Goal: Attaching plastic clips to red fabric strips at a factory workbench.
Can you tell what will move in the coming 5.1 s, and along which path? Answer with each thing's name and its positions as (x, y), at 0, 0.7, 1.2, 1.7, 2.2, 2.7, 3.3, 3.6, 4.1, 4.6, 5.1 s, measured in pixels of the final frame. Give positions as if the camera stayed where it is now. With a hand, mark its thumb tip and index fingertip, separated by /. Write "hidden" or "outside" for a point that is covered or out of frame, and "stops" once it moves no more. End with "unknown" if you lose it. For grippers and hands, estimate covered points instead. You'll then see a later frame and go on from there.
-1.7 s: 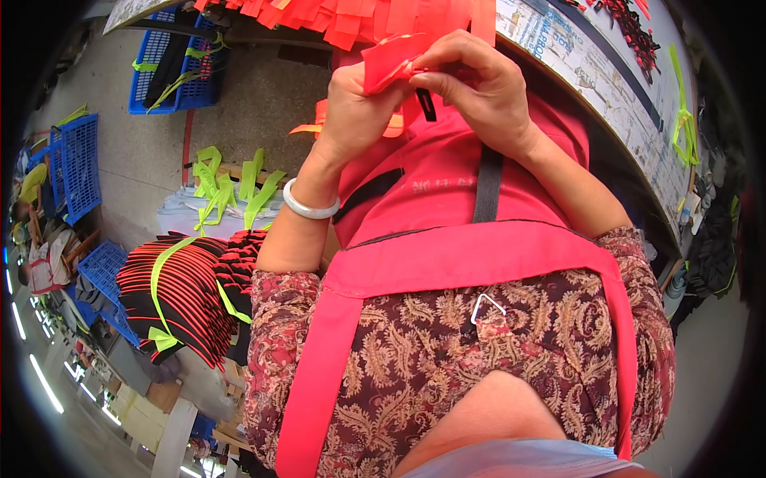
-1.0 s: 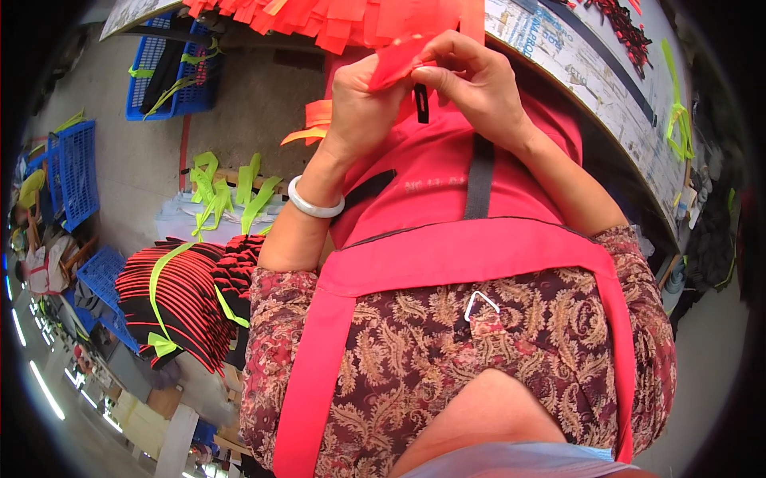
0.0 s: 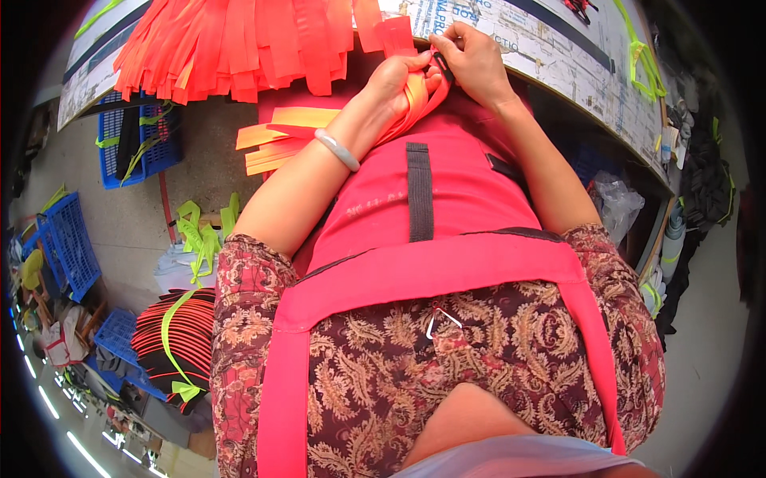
bundle of red-orange fabric strips: (401, 66) (378, 46) (343, 61) (335, 61) (306, 64) (293, 61) (288, 68) (276, 76) (263, 76) (259, 85) (150, 148)
red clip with black pull tab: (442, 65) (433, 75) (388, 90) (371, 91) (374, 92) (360, 91) (340, 106) (334, 105) (347, 93) (335, 117) (259, 20)
single red-orange fabric strip: (431, 103) (419, 105) (396, 116) (372, 116) (363, 112) (374, 117) (350, 123) (352, 123) (353, 120) (321, 121) outside
left hand: (428, 50)/(436, 53) (418, 49)/(420, 48) (386, 59)/(390, 59) (382, 61)/(382, 56) (373, 71)/(368, 50) (348, 54)/(354, 53) (333, 60)/(339, 60) (324, 62)/(332, 59) (324, 66)/(325, 58) (306, 64)/(310, 62) (159, 109)/(162, 108)
right hand: (434, 38)/(442, 44) (430, 48)/(426, 58) (396, 78)/(395, 79) (383, 88)/(384, 84) (387, 59)/(380, 60) (356, 61)/(359, 58) (346, 81)/(346, 78) (352, 64)/(346, 62) (334, 49)/(335, 52) (328, 92)/(326, 86) outside

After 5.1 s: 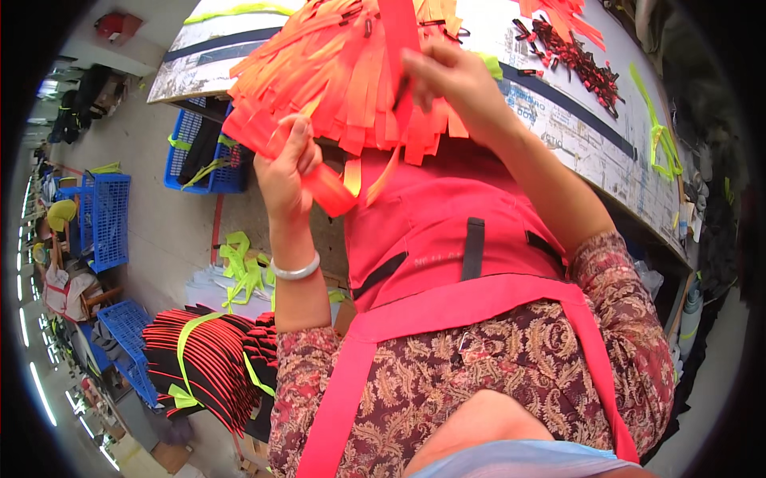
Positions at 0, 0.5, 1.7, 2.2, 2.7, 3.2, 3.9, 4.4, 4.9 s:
bundle of red-orange fabric strips: (281, 149) (365, 136) (399, 142) (426, 158) (418, 155) (416, 180) (397, 167) (398, 144) (388, 124)
pile of red and black clips: (580, 62) (580, 62) (580, 62) (580, 62) (580, 62) (561, 51) (586, 112) stops
handful of red and black clips: hidden hidden hidden hidden hidden (570, 73) (587, 78) (554, 98) (496, 141)
left hand: (301, 122)/(304, 123) (398, 138)/(392, 127) (424, 149)/(426, 145) (441, 162)/(448, 149) (442, 165)/(442, 171) (440, 191)/(438, 198) (422, 177)/(428, 179) (426, 153)/(435, 147) (418, 128)/(427, 129)
right hand: (405, 61)/(406, 73) (390, 122)/(383, 110) (440, 145)/(444, 156) (445, 153)/(442, 168) (637, 85)/(645, 81) (568, 64)/(569, 77) (596, 56)/(582, 45) (557, 72)/(541, 58) (493, 105)/(465, 100)

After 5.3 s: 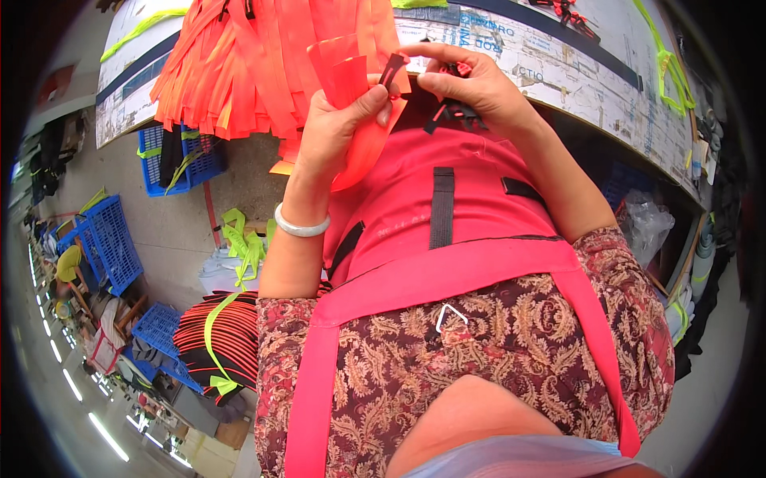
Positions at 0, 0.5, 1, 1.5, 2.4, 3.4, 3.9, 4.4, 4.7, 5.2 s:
bundle of red-orange fabric strips: (345, 91) (350, 91) (353, 108) (339, 119) (338, 135) (315, 162) (338, 155) (319, 167) stops
handful of red and black clips: (455, 98) (437, 81) (426, 106) (446, 114) (416, 121) (433, 144) (410, 154) (436, 165) stops
red clip with black pull tab: (391, 69) (396, 69) (388, 87) (376, 101) (376, 110) (355, 133) (380, 145) (364, 149) stops
single red-orange fabric strip: (377, 131) (377, 135) (376, 155) (367, 162) (362, 179) (339, 188) (353, 210) (340, 194) (346, 200) (349, 202)
left hand: (380, 89)/(393, 85) (381, 86)/(392, 82) (386, 106)/(392, 107) (358, 120)/(375, 126) (368, 130)/(374, 124) (339, 147)/(355, 154) (373, 159)/(379, 154) (348, 161)/(356, 163) (345, 161)/(363, 168) (343, 161)/(366, 165)
right hand: (423, 74)/(404, 66) (415, 58)/(416, 53) (398, 80)/(394, 84) (406, 76)/(396, 82) (384, 91)/(386, 99) (384, 108)/(387, 128) (386, 145)/(372, 133) (385, 136)/(387, 155) (390, 133)/(390, 150) (394, 130)/(391, 157)

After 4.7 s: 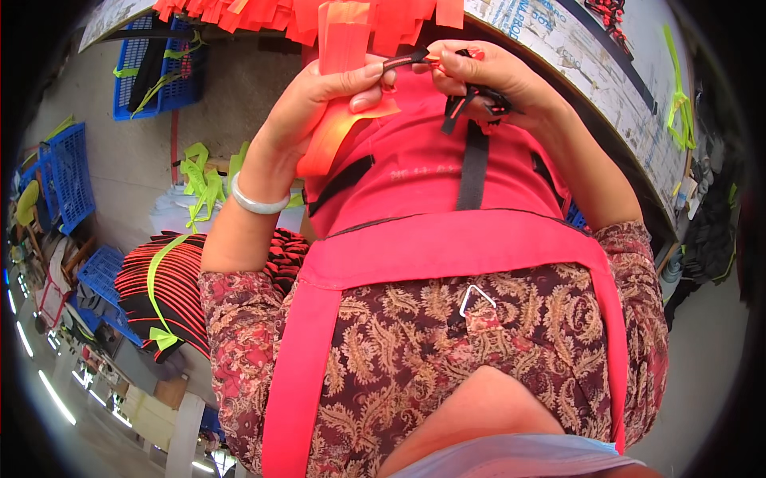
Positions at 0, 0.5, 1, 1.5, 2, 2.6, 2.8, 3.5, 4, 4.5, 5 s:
bundle of red-orange fabric strips: (341, 72) (342, 74) (385, 70) (377, 76) (374, 82) (389, 85) (390, 93) (395, 123) (392, 117) (308, 80) (398, 36)
handful of red and black clips: (476, 100) (476, 98) (462, 109) (462, 104) (458, 107) (474, 113) (475, 124) (480, 136) (480, 138) (503, 127) (507, 116)
red clip with black pull tab: (402, 60) (404, 61) (414, 62) (408, 65) (406, 73) (416, 85) (421, 99) (425, 127) (429, 124) (338, 59) (428, 14)
single red-orange fabric strip: (361, 115) (364, 117) (374, 127) (383, 137) (385, 142) (381, 149) (378, 156) (383, 166) (387, 173) (346, 111) (424, 82)
left hand: (376, 66)/(392, 83) (374, 66)/(398, 79) (428, 84)/(431, 85) (409, 72)/(421, 84) (408, 76)/(413, 104) (421, 93)/(415, 116) (418, 105)/(410, 126) (424, 136)/(417, 153) (423, 120)/(421, 139) (322, 61)/(339, 89) (431, 24)/(444, 54)
right hand: (440, 51)/(427, 73) (444, 50)/(427, 80) (416, 63)/(416, 88) (427, 53)/(423, 85) (422, 75)/(409, 69) (424, 90)/(430, 100) (428, 113)/(446, 123) (439, 138)/(443, 137) (444, 125)/(447, 140) (494, 87)/(465, 112) (494, 72)/(465, 91)

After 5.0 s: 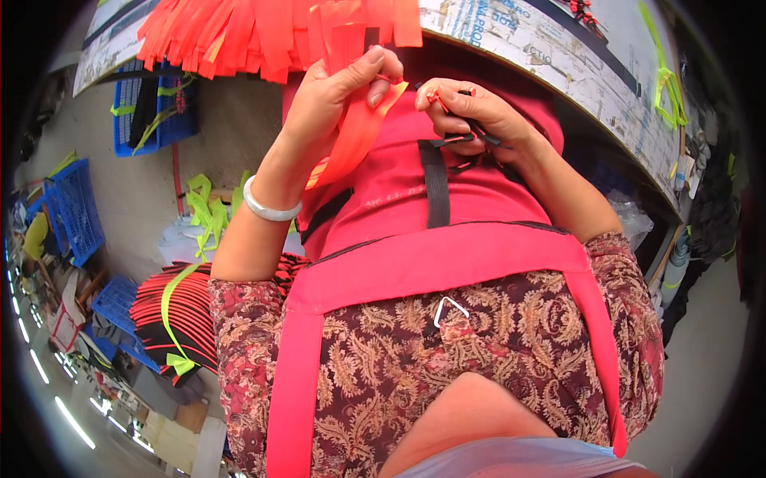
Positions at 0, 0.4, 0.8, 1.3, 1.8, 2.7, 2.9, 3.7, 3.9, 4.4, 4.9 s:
bundle of red-orange fabric strips: (347, 69) (453, 63) (360, 54) (358, 65) (374, 68) (382, 75) (388, 75) (384, 70) (366, 60) (315, 60) (306, 73)
handful of red and black clips: (464, 129) (476, 111) (469, 105) (455, 107) (464, 104) (459, 101) (462, 96) (450, 101) (458, 104) (448, 86) (431, 93)
red clip with black pull tab: (372, 42) (383, 49) (392, 56) (403, 64) (407, 71) (415, 85) (415, 79) (404, 69) (401, 67) (394, 89) (376, 97)
single red-orange fabric strip: (378, 110) (432, 136) (376, 107) (383, 118) (390, 120) (396, 122) (397, 122) (393, 123) (384, 118) (389, 62) (377, 75)
left hand: (376, 52)/(394, 78) (488, 82)/(489, 54) (400, 55)/(404, 45) (394, 67)/(399, 66) (408, 72)/(416, 72) (412, 84)/(418, 85) (412, 86)/(417, 89) (406, 85)/(413, 79) (397, 73)/(402, 68) (357, 64)/(365, 49) (348, 72)/(362, 67)
right hand: (445, 88)/(421, 111) (460, 50)/(431, 57) (454, 53)/(425, 74) (425, 71)/(405, 66) (444, 75)/(426, 62) (431, 87)/(434, 77) (428, 86)/(431, 73) (425, 88)/(413, 72) (437, 97)/(414, 79) (414, 41)/(406, 42) (387, 82)/(383, 75)

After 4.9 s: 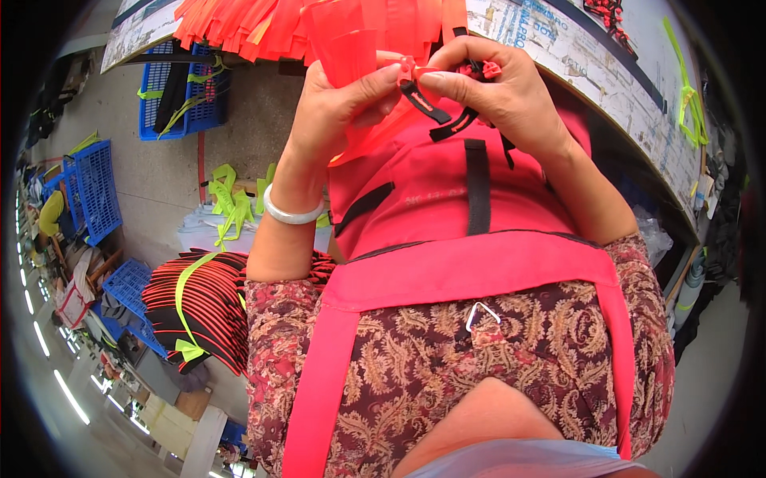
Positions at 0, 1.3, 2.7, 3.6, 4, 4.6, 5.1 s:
bundle of red-orange fabric strips: (349, 66) (374, 76) (392, 80) (346, 55) (357, 70) (378, 71) (376, 68)
handful of red and black clips: (474, 96) (467, 88) (457, 90) (451, 2) (460, 54) (443, 90) (465, 58)
red clip with black pull tab: (419, 96) (411, 118) (411, 122) (425, 20) hidden hidden hidden
single red-orange fabric strip: (421, 74) (405, 90) (405, 93) (404, 18) hidden hidden hidden
single red-orange fabric strip: hidden hidden hidden hidden (380, 97) (419, 145) (419, 103)
left hand: (392, 68)/(405, 65) (408, 89)/(410, 71) (412, 91)/(419, 75) (397, 73)/(393, 70) (373, 45)/(397, 57) (370, 31)/(417, 60) (403, 69)/(411, 81)
right hand: (432, 81)/(427, 74) (418, 97)/(422, 74) (416, 98)/(416, 81) (410, 2)/outside (422, 51)/(418, 51) (416, 93)/(429, 94) (431, 50)/(430, 48)

